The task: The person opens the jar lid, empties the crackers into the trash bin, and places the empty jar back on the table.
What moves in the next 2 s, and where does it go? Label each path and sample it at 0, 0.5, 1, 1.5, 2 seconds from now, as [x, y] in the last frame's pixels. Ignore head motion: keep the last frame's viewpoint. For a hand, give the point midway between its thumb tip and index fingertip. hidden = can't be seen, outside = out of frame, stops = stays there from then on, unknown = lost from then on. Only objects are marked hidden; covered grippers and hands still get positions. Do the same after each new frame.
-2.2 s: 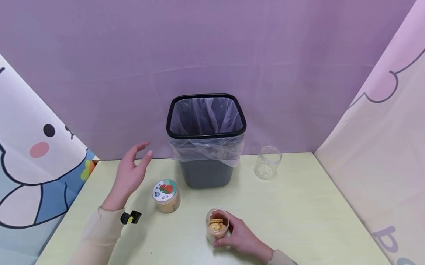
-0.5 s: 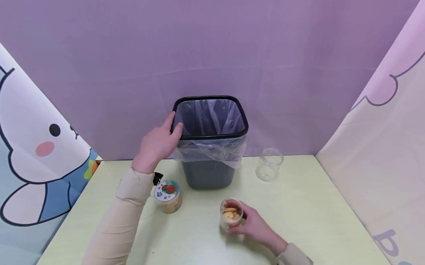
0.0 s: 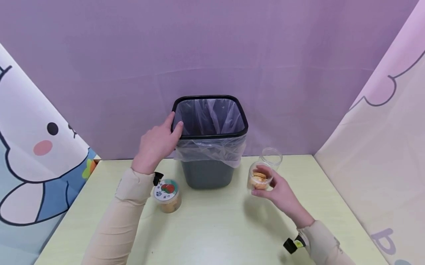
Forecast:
small clear plastic jar: [260, 177] [269, 159] [265, 131] [254, 112] [248, 106]
right hand: [253, 179] [262, 161] [259, 137] [251, 114] [250, 108]

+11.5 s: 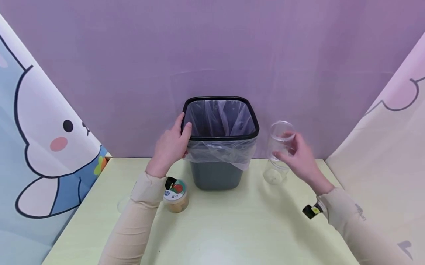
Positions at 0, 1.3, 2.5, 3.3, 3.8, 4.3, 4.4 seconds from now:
small clear plastic jar: [281, 140] [268, 181] stops
left hand: [186, 117] [186, 117] [174, 138] [176, 180] [178, 190] stops
right hand: [277, 144] [267, 183] [272, 188] [272, 197] [265, 203] [261, 206] [260, 205]

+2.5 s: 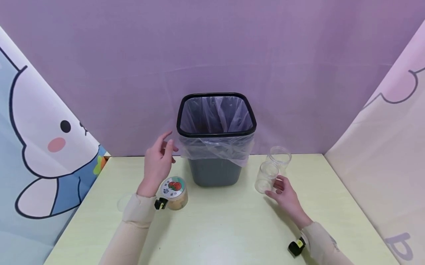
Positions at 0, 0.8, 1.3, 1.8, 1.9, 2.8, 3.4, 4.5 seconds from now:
wide clear cracker jar: [175, 198] [175, 198] [177, 197] [177, 199] [178, 200] [200, 208] [220, 215] [222, 216]
jar lid with tomato label: [173, 187] [173, 187] [175, 187] [175, 188] [176, 189] [197, 197] [219, 205] [222, 206]
left hand: [171, 136] [175, 178] [177, 188] [177, 190] [178, 191] [201, 200] [222, 208] [221, 208]
right hand: [270, 184] [271, 193] [264, 199] [260, 201] [259, 201] [243, 204] [227, 209] [221, 211]

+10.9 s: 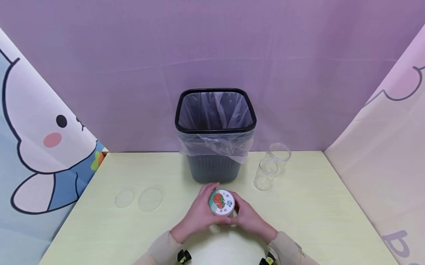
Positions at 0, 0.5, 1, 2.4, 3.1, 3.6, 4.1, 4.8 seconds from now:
jar lid with tomato label: [222, 202] [221, 202] [221, 202] [221, 201] [221, 201] [221, 201] [222, 199] [195, 187]
left hand: [224, 201] [219, 201] [221, 203] [223, 202] [215, 198] [222, 203] [225, 202] [198, 188]

